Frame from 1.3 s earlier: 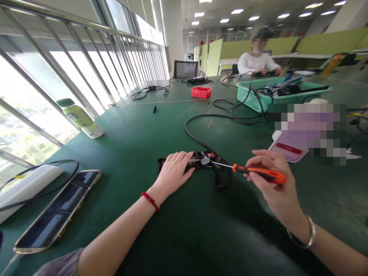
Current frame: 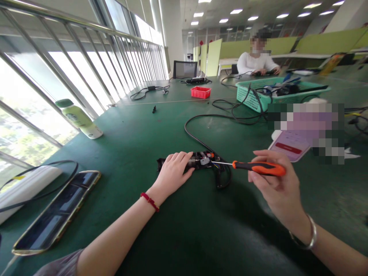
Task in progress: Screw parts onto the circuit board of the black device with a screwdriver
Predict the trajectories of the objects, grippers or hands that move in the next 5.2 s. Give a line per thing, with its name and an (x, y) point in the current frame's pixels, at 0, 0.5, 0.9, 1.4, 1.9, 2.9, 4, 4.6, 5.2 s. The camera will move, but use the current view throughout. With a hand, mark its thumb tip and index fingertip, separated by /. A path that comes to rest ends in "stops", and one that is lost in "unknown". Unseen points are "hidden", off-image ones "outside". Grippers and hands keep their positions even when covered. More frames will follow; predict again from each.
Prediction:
orange and black screwdriver: (252, 166) (253, 169) (252, 165) (252, 166) (253, 170) hidden (252, 175) stops

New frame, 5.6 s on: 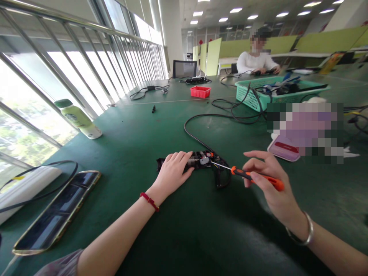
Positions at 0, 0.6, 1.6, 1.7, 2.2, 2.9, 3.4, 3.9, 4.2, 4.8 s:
orange and black screwdriver: (251, 176) (251, 177) (251, 176) (251, 174) (250, 168) (251, 176) stops
right hand: (249, 173)/(248, 158) (245, 174)/(242, 164) (245, 174)/(243, 165) (246, 173)/(247, 162) (246, 174)/(250, 160) (244, 173)/(246, 161) (244, 172)/(244, 163) (242, 173)/(243, 164) (243, 173)/(253, 153) (243, 172)/(247, 160)

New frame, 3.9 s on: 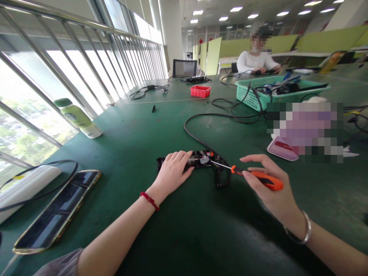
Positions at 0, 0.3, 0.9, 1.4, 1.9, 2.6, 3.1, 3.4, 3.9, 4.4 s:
orange and black screwdriver: (251, 176) (251, 174) (251, 174) (250, 176) (230, 196) (228, 199) (229, 195) (239, 172) (233, 160) (231, 160)
black corded device with open casing: (194, 159) (194, 160) (194, 160) (193, 160) (187, 162) (100, 151) (103, 149) (159, 153) (204, 165) (203, 163)
left hand: (192, 167)/(193, 154) (192, 167)/(193, 153) (192, 167)/(193, 154) (193, 166)/(192, 149) (188, 168)/(184, 161) (108, 150)/(99, 149) (106, 148)/(101, 144) (157, 157)/(157, 149) (194, 157)/(193, 153) (117, 157)/(117, 156)
right hand: (242, 173)/(243, 163) (243, 172)/(253, 153) (243, 172)/(247, 159) (243, 174)/(238, 171) (226, 209)/(218, 200) (226, 209)/(216, 203) (227, 202)/(217, 196) (234, 181)/(230, 173) (228, 175)/(226, 159) (227, 175)/(224, 160)

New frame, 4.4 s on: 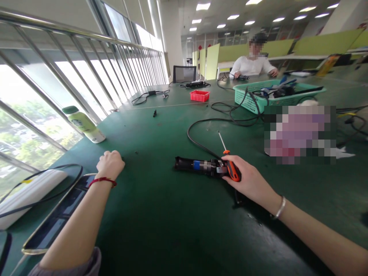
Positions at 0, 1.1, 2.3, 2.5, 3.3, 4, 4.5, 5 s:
orange and black screwdriver: (230, 162) (236, 157) (213, 157) (211, 158) (211, 157) (213, 154) stops
black corded device with open casing: (202, 166) (210, 159) (191, 159) (190, 157) (188, 155) stops
left hand: (121, 161)/(120, 159) (172, 172)/(176, 174) (195, 160)/(196, 159) (196, 161)/(199, 161) (197, 170)/(200, 168) (195, 172)/(198, 173) (203, 166)/(206, 167) (201, 166)/(205, 165)
right hand: (226, 176)/(223, 162) (232, 174)/(229, 158) (211, 173)/(207, 157) (210, 174)/(206, 158) (210, 173)/(205, 158) (213, 167)/(208, 156) stops

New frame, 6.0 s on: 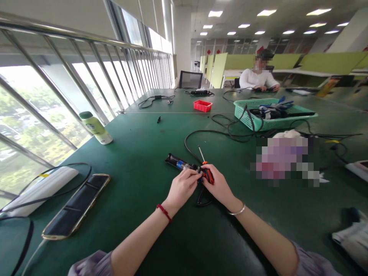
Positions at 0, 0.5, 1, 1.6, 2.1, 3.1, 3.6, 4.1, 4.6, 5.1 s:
orange and black screwdriver: (206, 169) (207, 167) (206, 169) (214, 168) (235, 187) (219, 190) (220, 190) (218, 189) stops
left hand: (196, 179)/(202, 176) (198, 179)/(202, 180) (197, 181)/(202, 181) (193, 180)/(197, 171) (193, 177)/(190, 165) stops
right hand: (205, 178)/(201, 169) (206, 179)/(201, 169) (205, 180)/(201, 170) (207, 178)/(211, 163) (235, 188)/(232, 187) (218, 192)/(217, 192) (220, 189)/(222, 183) (220, 191)/(221, 184) (221, 195)/(220, 184) (221, 195)/(221, 187)

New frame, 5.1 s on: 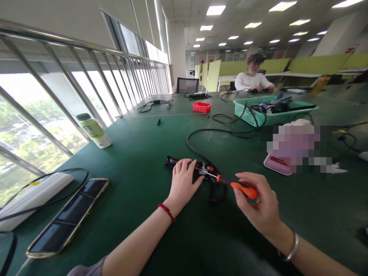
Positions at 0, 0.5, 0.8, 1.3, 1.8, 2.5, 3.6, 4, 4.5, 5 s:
right hand: (237, 189)/(236, 179) (236, 189)/(238, 177) (238, 187)/(243, 169) (238, 189)/(242, 173) (238, 189)/(245, 172) (234, 191)/(237, 180) (234, 192)/(236, 181) (234, 193)/(234, 183) (233, 194)/(235, 181) (234, 194)/(236, 180)

